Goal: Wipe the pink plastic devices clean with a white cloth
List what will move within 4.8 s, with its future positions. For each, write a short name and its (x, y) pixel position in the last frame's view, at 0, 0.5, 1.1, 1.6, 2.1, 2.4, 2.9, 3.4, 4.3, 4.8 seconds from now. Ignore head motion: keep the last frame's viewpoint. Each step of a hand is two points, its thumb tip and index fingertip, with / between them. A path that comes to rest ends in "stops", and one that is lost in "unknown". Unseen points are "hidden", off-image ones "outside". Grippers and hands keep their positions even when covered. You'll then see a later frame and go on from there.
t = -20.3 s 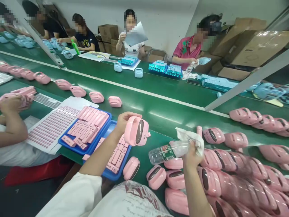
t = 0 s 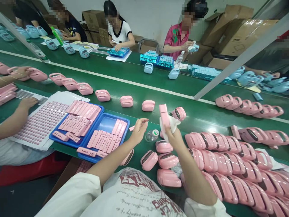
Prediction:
white cloth: (170, 126) (170, 113) (171, 116) (144, 141) (157, 149) (155, 156) (161, 151) (166, 147) (159, 140) (156, 137)
pink speaker with handle: (148, 105) (150, 105) (139, 115) (128, 154) (134, 162) (138, 159) (142, 146) (140, 144) (136, 143) (141, 148)
pair of pink toy microphones: (165, 119) (170, 111) (183, 118) stops
left hand: (146, 123)/(147, 120) (148, 107)/(147, 101) (132, 106)/(134, 106) (136, 130)/(134, 127) (146, 140)/(144, 136) (145, 135)/(145, 123) (146, 162)/(135, 135) (143, 164)/(134, 135) (132, 150)/(137, 131) (145, 167)/(136, 131)
right hand: (163, 123)/(161, 118) (171, 108)/(174, 112) (173, 119)/(168, 113) (139, 161)/(131, 143) (147, 160)/(141, 137) (152, 160)/(139, 142) unknown

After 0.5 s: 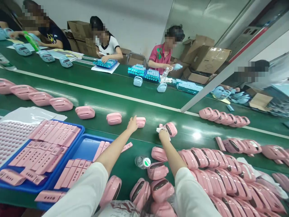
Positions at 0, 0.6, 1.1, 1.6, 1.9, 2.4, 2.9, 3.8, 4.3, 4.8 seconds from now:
white cloth: (160, 130) (163, 138) (133, 197) (151, 200) (149, 211) (156, 199) (161, 189) (153, 180) (148, 175) (141, 198)
pink speaker with handle: (140, 122) (127, 148) hidden hidden hidden outside outside outside outside (120, 203)
pair of pink toy microphones: (161, 127) (175, 138) stops
left hand: (138, 124)/(136, 117) (119, 130)/(122, 128) (123, 180)/(120, 172) (135, 202)/(133, 190) (134, 186)/(134, 161) outside/(121, 181) outside/(120, 184) outside/(124, 171) outside/(122, 173) (131, 209)/(121, 163)
right hand: (161, 124)/(165, 128) (165, 142)/(160, 134) outside/(114, 207) outside/(129, 180) outside/(127, 186) unknown

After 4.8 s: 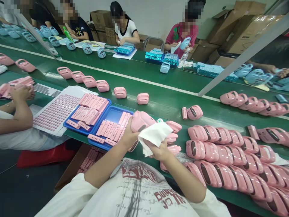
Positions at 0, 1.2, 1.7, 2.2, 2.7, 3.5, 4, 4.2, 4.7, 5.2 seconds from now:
white cloth: (154, 135) (183, 110) (199, 110) (183, 103) (165, 99) (177, 104) (159, 113) (155, 118) (177, 131) (182, 146)
pink speaker with handle: (142, 124) (163, 114) (175, 110) (167, 105) (161, 102) (167, 103) stops
pink speaker with handle: (143, 98) (145, 98) (144, 104) (139, 125) stops
pair of pink toy microphones: hidden hidden hidden (127, 118) (127, 118) (127, 116) (150, 131) (153, 138) (137, 156) hidden
left hand: (149, 130)/(141, 113) (142, 103)/(141, 97) (140, 105)/(140, 104) (136, 130)/(135, 127) (131, 131)/(136, 125) (126, 118)/(126, 116) (147, 138)/(149, 127) (150, 145)/(151, 135) (133, 159)/(136, 159) (136, 156)/(135, 158)
right hand: (143, 149)/(138, 142) (167, 110)/(171, 108) (183, 108)/(188, 106) (171, 102)/(174, 101) (160, 98)/(162, 98) (181, 98)/(179, 98) (166, 113)/(157, 113) (166, 113)/(152, 114) (184, 126)/(177, 124) (187, 144)/(182, 142)

